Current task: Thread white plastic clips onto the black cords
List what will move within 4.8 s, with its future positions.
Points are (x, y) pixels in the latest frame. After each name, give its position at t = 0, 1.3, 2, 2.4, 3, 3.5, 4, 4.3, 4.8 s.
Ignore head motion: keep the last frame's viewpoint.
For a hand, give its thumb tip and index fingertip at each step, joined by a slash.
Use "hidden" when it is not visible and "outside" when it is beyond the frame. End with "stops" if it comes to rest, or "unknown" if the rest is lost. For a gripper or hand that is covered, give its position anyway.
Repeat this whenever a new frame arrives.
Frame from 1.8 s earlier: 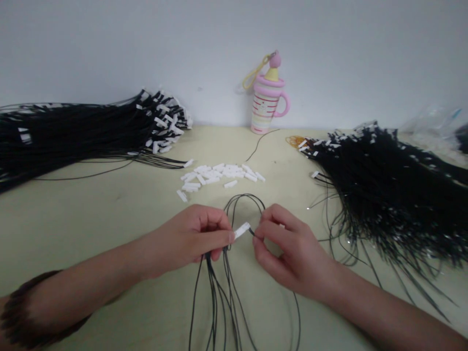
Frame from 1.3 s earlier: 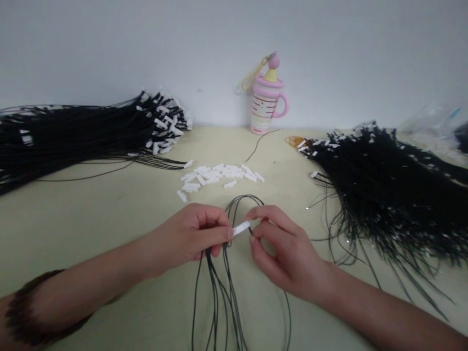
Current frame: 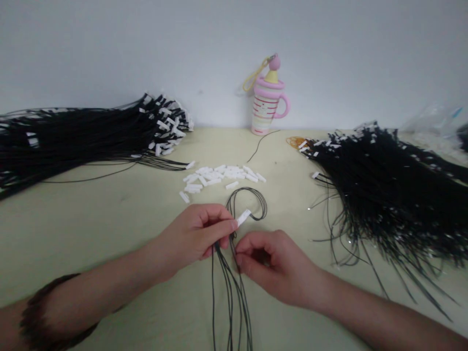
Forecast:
black cord bundle with white clip: (233, 242) (224, 230) (224, 230) (225, 230) (228, 233) (228, 234) (229, 249) stops
left hand: (238, 222)/(231, 238) (227, 209)/(226, 223) (230, 212)/(226, 225) (231, 212)/(228, 226) (237, 218)/(229, 235) (238, 220)/(227, 237) (240, 235)/(232, 246) (240, 237)/(232, 249) (240, 230)/(231, 244)
right hand: (241, 262)/(242, 270) (274, 241)/(292, 252) (269, 244)/(286, 254) (261, 232)/(263, 243) (261, 228)/(260, 231) (260, 227)/(256, 229) (255, 240)/(252, 242) (256, 239)/(250, 241) (255, 238)/(250, 237)

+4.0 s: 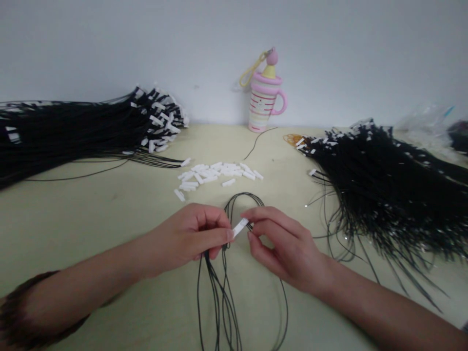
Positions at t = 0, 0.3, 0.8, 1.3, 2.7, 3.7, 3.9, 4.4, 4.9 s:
black cord bundle with white clip: (225, 248) (226, 248) (225, 244) (225, 274) (224, 229) (224, 228) (224, 228) (224, 242) (226, 246)
left hand: (237, 233)/(229, 245) (237, 235)/(228, 247) (237, 228)/(228, 243) (223, 264)/(207, 271) (231, 215)/(225, 228) (231, 213)/(225, 228) (232, 214)/(225, 228) (235, 229)/(227, 242) (235, 234)/(229, 244)
right hand: (253, 238)/(249, 240) (253, 237)/(247, 240) (252, 236)/(248, 235) (257, 226)/(251, 224) (371, 132)/(373, 130) (262, 227)/(261, 235) (261, 228)/(259, 235) (257, 233)/(257, 238) (252, 240)/(250, 245)

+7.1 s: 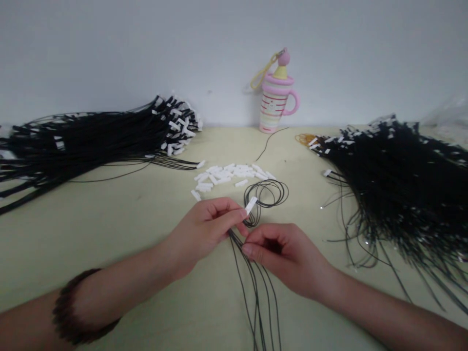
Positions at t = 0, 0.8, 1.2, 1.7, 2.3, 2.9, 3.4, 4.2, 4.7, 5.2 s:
black cord bundle with white clip: (247, 223) (246, 224) (245, 223) (243, 220) (243, 222) (245, 223) (246, 223) (249, 232) (239, 215) (243, 221)
left hand: (248, 212)/(247, 229) (247, 211)/(243, 227) (247, 210)/(245, 224) (244, 206)/(243, 221) (244, 208)/(245, 222) (245, 209)/(244, 225) (248, 211)/(244, 227) (251, 220)/(246, 241) (238, 202)/(235, 217) unknown
right hand: (246, 250)/(255, 264) (384, 153)/(378, 159) (350, 157)/(339, 148) (277, 235)/(276, 248) (271, 234)/(271, 248) (269, 227)/(262, 231) (265, 224)/(259, 230) (262, 235)/(257, 246) (261, 230)/(254, 228) (283, 198)/(276, 196)

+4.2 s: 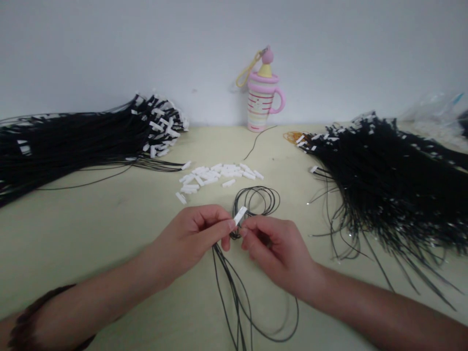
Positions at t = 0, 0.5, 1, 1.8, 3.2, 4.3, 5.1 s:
black cord bundle with white clip: (235, 233) (223, 216) (228, 222) (235, 230) (231, 225) (227, 218) (227, 218)
left hand: (237, 220)/(231, 242) (221, 203)/(217, 219) unknown
right hand: (247, 235)/(243, 246) (246, 230)/(240, 229) (268, 197)/(262, 195) (238, 261)/(244, 272) (375, 122)/(366, 114) (268, 231)/(267, 243) (267, 232)/(266, 243)

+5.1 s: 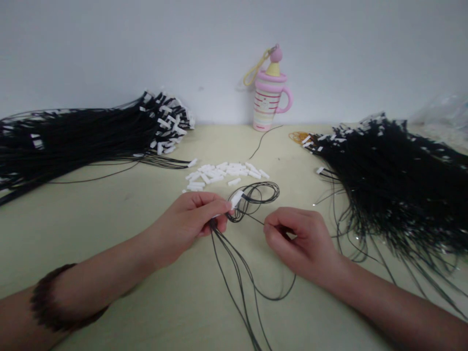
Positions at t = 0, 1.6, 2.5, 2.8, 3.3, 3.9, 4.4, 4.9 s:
right hand: (273, 231)/(272, 243) (276, 196)/(267, 194) (238, 257)/(239, 265) (241, 257)/(240, 265) (316, 216)/(318, 222) (305, 178)/(300, 168) (270, 227)/(268, 238) (268, 226)/(268, 239)

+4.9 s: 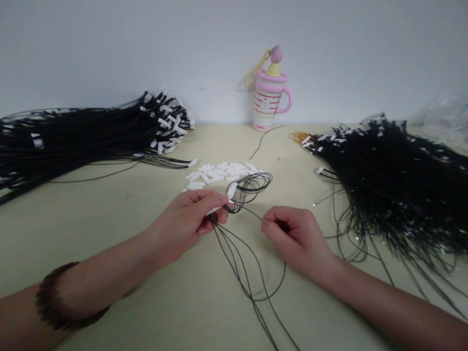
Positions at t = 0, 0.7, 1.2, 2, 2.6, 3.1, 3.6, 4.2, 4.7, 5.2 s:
black cord bundle with white clip: (231, 210) (238, 219) (238, 220) (236, 216) (237, 220) (239, 224) (241, 228) (226, 204) (268, 292) (244, 223)
left hand: (230, 197)/(230, 211) (240, 210)/(234, 230) (240, 209)/(234, 229) (237, 205)/(231, 222) (237, 205)/(237, 223) (238, 210)/(237, 229) (243, 215)/(235, 240) (225, 190)/(218, 215) (254, 303)/(243, 318) (243, 225)/(238, 241)
right hand: (269, 226)/(269, 239) (254, 223)/(245, 225) (256, 224)/(250, 222) (274, 210)/(272, 208) (269, 223)/(267, 227) (260, 231)/(263, 240) (257, 232)/(261, 244) (258, 224)/(252, 224) (270, 208)/(263, 203) (247, 259)/(249, 253)

